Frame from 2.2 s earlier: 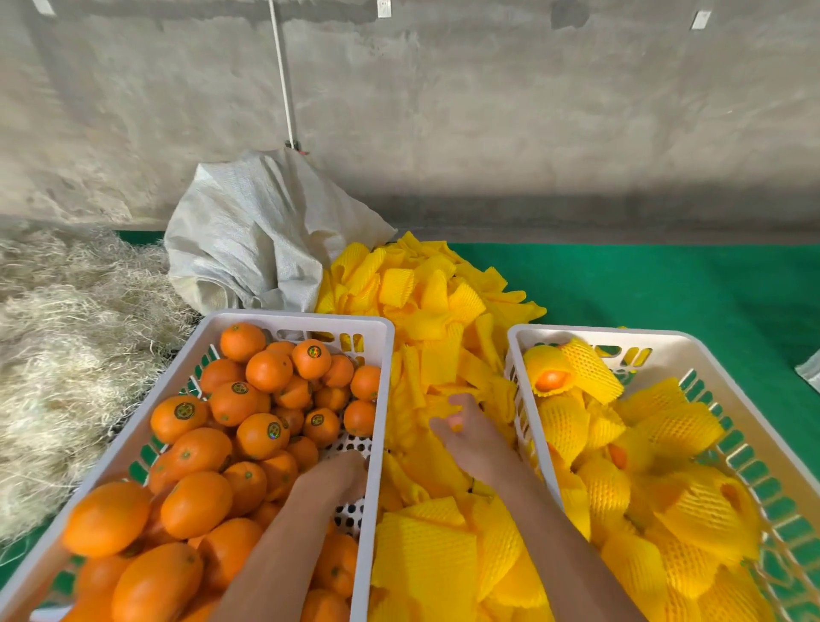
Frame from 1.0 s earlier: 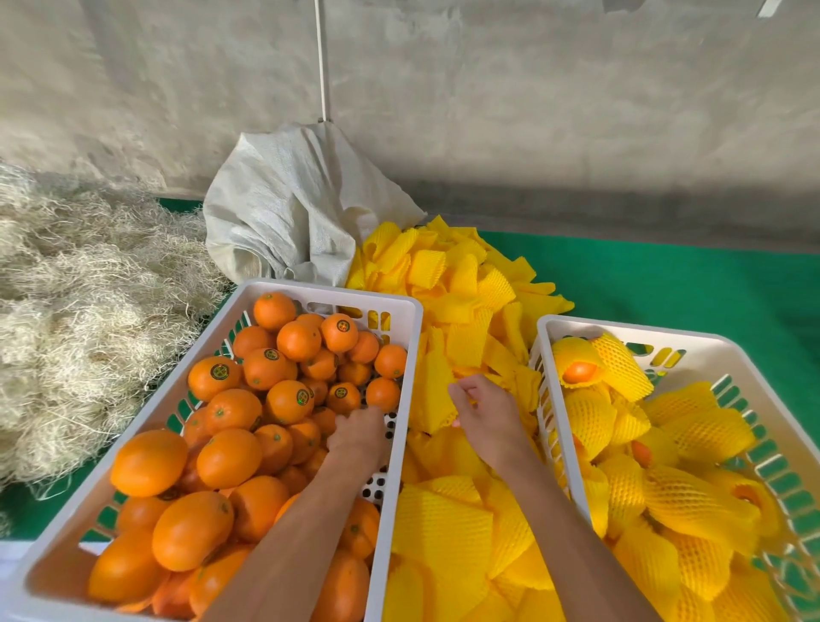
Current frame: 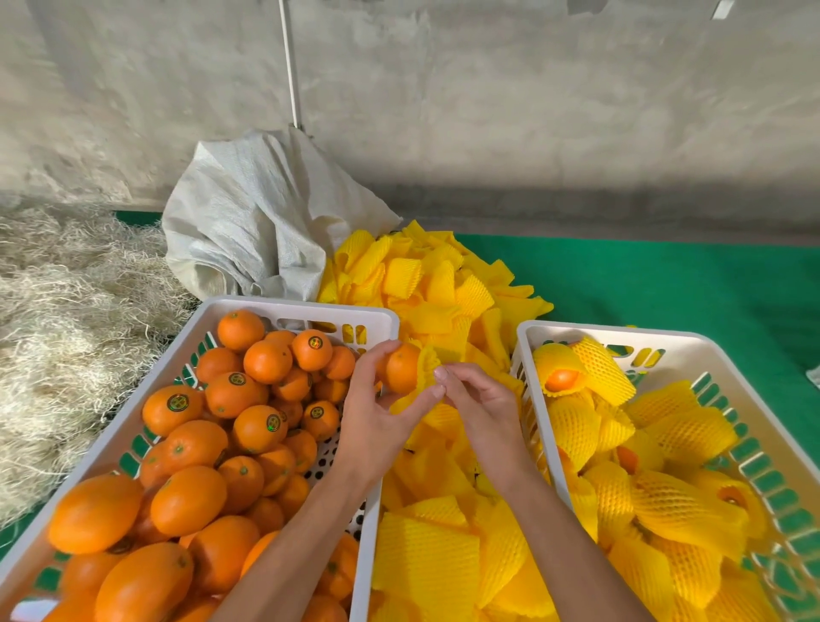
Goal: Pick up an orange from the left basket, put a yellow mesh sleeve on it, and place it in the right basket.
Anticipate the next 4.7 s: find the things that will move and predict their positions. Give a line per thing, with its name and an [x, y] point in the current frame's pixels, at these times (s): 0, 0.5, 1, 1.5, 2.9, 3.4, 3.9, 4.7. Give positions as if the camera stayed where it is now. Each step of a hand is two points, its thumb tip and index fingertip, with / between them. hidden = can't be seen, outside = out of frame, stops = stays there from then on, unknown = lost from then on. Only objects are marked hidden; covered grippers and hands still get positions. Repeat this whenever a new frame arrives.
orange: [402, 368] [400, 376] [387, 381] [446, 372] [496, 375] [632, 409] hidden hidden
yellow mesh sleeve: [437, 382] [446, 389] [440, 390] [477, 385] [501, 377] [626, 406] [662, 397] [662, 397]
left hand: [433, 383]/[404, 344] [410, 374]/[417, 353] [391, 350]/[410, 345] [457, 384]/[443, 359] [456, 410]/[469, 395] [367, 417]/[375, 414] [343, 517]/[330, 501] [354, 450]/[337, 441]
right hand: [443, 374]/[435, 371] [468, 371]/[444, 368] [461, 352]/[436, 353] [494, 343]/[478, 340] [508, 348]/[499, 346] [549, 350]/[526, 350] [414, 455]/[423, 460] [402, 497]/[416, 491]

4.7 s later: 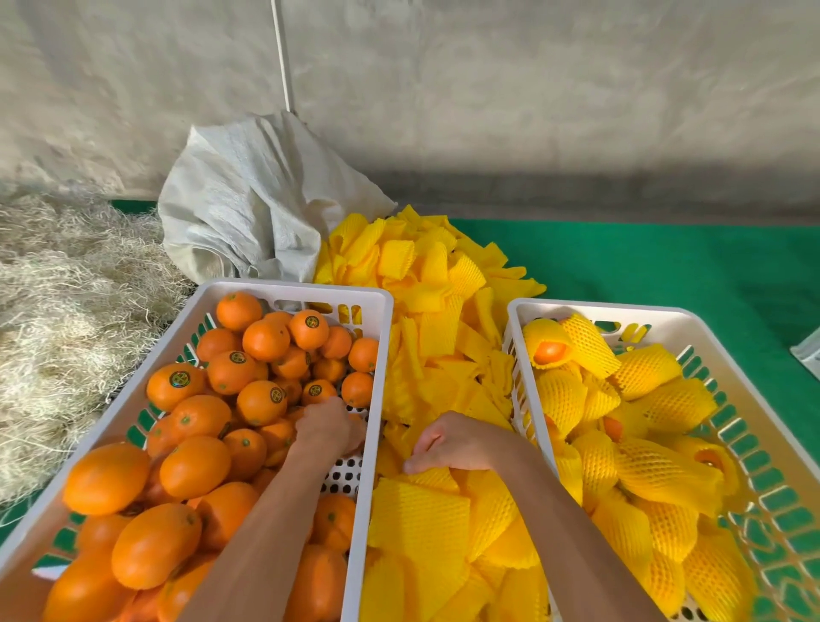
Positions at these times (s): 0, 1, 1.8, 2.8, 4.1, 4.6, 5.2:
orange with sticker: hidden [388, 339] [387, 341] [430, 341] [415, 357] [424, 346] [422, 355]
yellow mesh sleeve: hidden [434, 335] [429, 336] [457, 346] [419, 342] [428, 343] [433, 350]
left hand: [351, 424]/[336, 416] [410, 349]/[373, 324] [413, 347]/[389, 315] [438, 354]/[431, 327] [444, 357]/[420, 355] [425, 374]/[420, 349] [430, 377]/[421, 346]
right hand: [397, 464]/[411, 461] [431, 345]/[430, 329] [439, 348]/[441, 344] [473, 331]/[463, 331] [436, 345]/[434, 335] [463, 323]/[465, 304] [471, 320]/[457, 336]

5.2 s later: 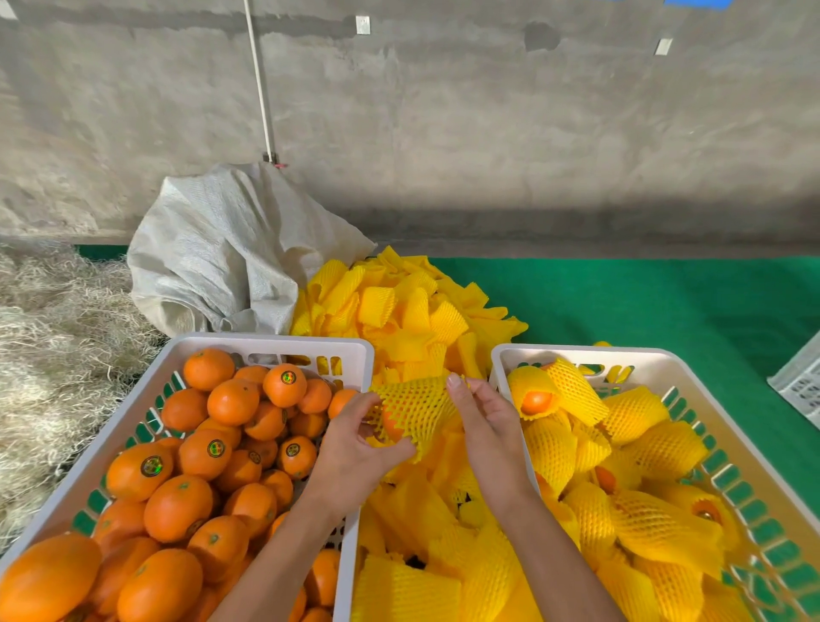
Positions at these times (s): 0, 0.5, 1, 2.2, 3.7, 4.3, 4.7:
orange with sticker: [405, 415] [404, 414] [399, 417] [398, 417] [447, 395] [549, 393] [585, 421]
yellow mesh sleeve: [416, 409] [418, 409] [411, 407] [418, 410] [456, 390] [559, 392] [587, 419]
left hand: [414, 439]/[403, 404] [405, 432]/[398, 407] [406, 437]/[403, 397] [404, 427]/[400, 414] [427, 426]/[413, 382] [418, 431]/[419, 421] [417, 433]/[421, 426]
right hand: [454, 377]/[441, 393] [452, 377]/[436, 388] [427, 392]/[432, 385] [445, 383]/[441, 386] [455, 377]/[437, 373] [565, 372]/[531, 371] [489, 373]/[482, 373]

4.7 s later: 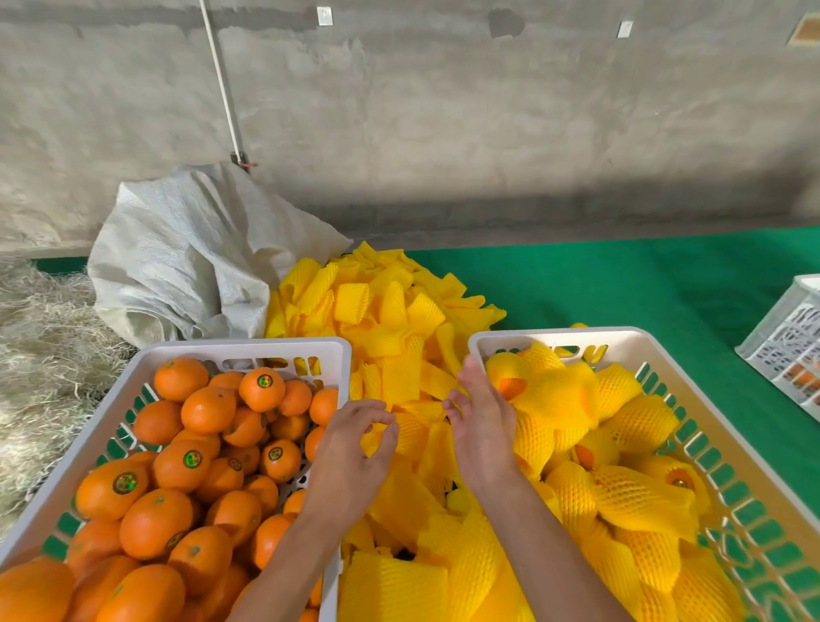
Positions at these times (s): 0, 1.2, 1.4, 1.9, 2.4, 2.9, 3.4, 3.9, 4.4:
orange with sticker: [561, 403] [628, 448] stops
yellow mesh sleeve: [562, 400] [648, 443] stops
orange with sticker: hidden hidden hidden [329, 386] [352, 400] [364, 403] [335, 398] [333, 402] [336, 407]
yellow mesh sleeve: hidden [392, 492] [390, 501] [389, 388] [389, 393] [407, 391] [403, 404] [405, 411] [406, 415]
left hand: [396, 427]/[400, 420] [328, 502]/[320, 481] [333, 475]/[320, 458] [339, 379]/[340, 357] [382, 396]/[367, 377] [386, 405]/[374, 381] [357, 395]/[339, 379] [348, 393]/[340, 383] [353, 396]/[346, 387]
right hand: [464, 362]/[459, 363] [404, 517]/[409, 475] [406, 504]/[409, 488] [389, 394]/[407, 400] [389, 390]/[392, 389] [399, 394]/[404, 426] [425, 394]/[402, 397] [419, 391]/[392, 393] [412, 375]/[401, 376]

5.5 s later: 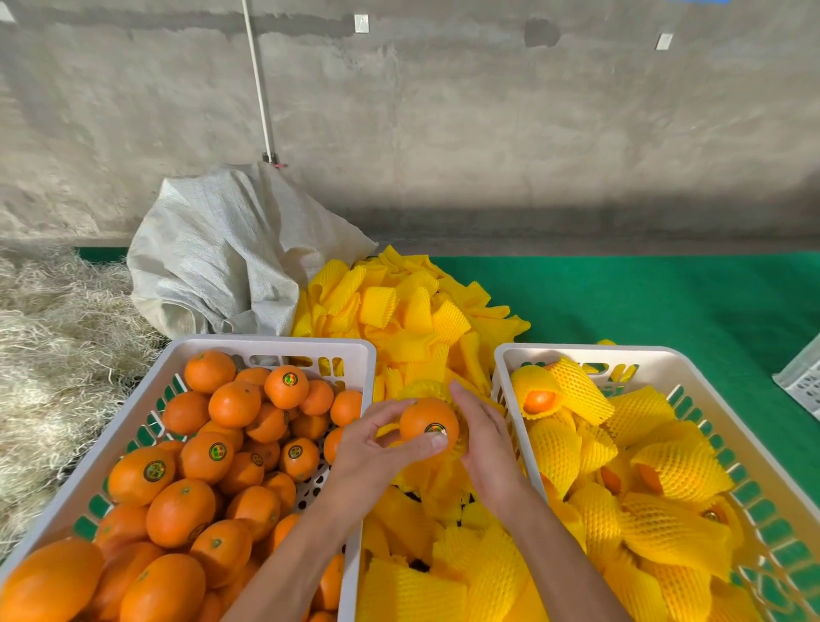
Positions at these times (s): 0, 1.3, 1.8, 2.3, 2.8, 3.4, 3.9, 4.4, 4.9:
orange with sticker: [429, 426] [478, 392] [613, 450] hidden hidden hidden hidden hidden hidden
yellow mesh sleeve: [438, 400] [483, 389] [614, 450] [621, 470] stops
orange with sticker: hidden hidden hidden hidden hidden [329, 423] [372, 401] [375, 411] [397, 430]
yellow mesh sleeve: hidden hidden hidden hidden hidden [406, 433] [413, 420] [424, 399] [423, 434]
left hand: [444, 435]/[432, 403] [418, 423]/[417, 389] [375, 414]/[366, 391] unknown
right hand: [452, 384]/[448, 381] [481, 372]/[483, 367] [473, 389]/[477, 386] [401, 542]/[398, 498] [407, 530]/[400, 506] [405, 409]/[423, 405] [408, 404]/[411, 385] [440, 392]/[440, 405] [419, 411]/[416, 407]

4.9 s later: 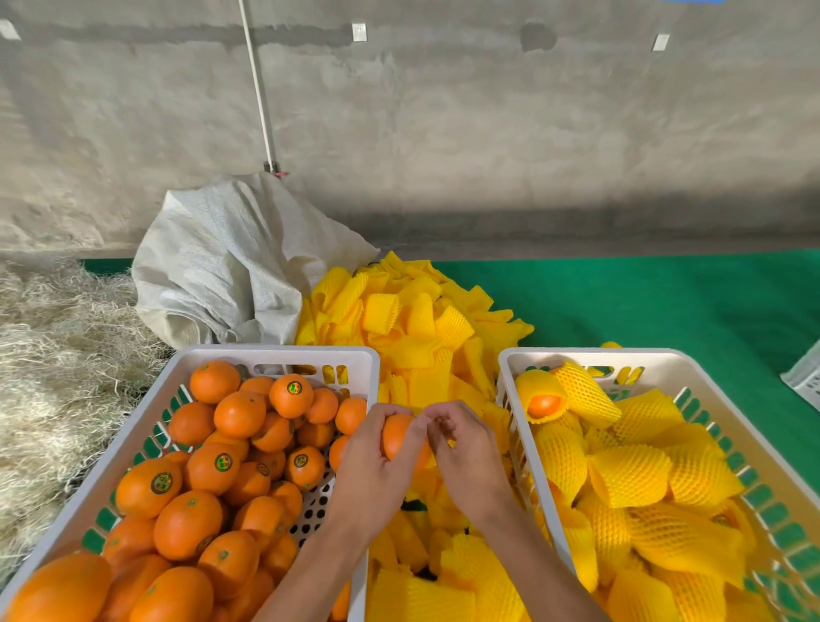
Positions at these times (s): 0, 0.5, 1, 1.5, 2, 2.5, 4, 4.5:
orange with sticker: [404, 439] [403, 449] [399, 447] [381, 437] [423, 417] [433, 446] [497, 378] [575, 369]
yellow mesh sleeve: [429, 442] [432, 446] [428, 429] [439, 427] [453, 409] [448, 411] [499, 375] [575, 367]
left hand: [423, 418]/[415, 413] [421, 432]/[430, 418] [415, 429]/[416, 400] [384, 402]/[401, 401] [426, 422]/[421, 397] [440, 443]/[431, 423] [419, 426]/[414, 396] [358, 470]/[347, 447]
right hand: [425, 419]/[422, 415] [429, 410]/[430, 409] [433, 411]/[428, 411] [456, 393]/[447, 392] [477, 380]/[473, 418] [475, 383]/[470, 412] [460, 386]/[486, 366] [477, 392]/[490, 388]

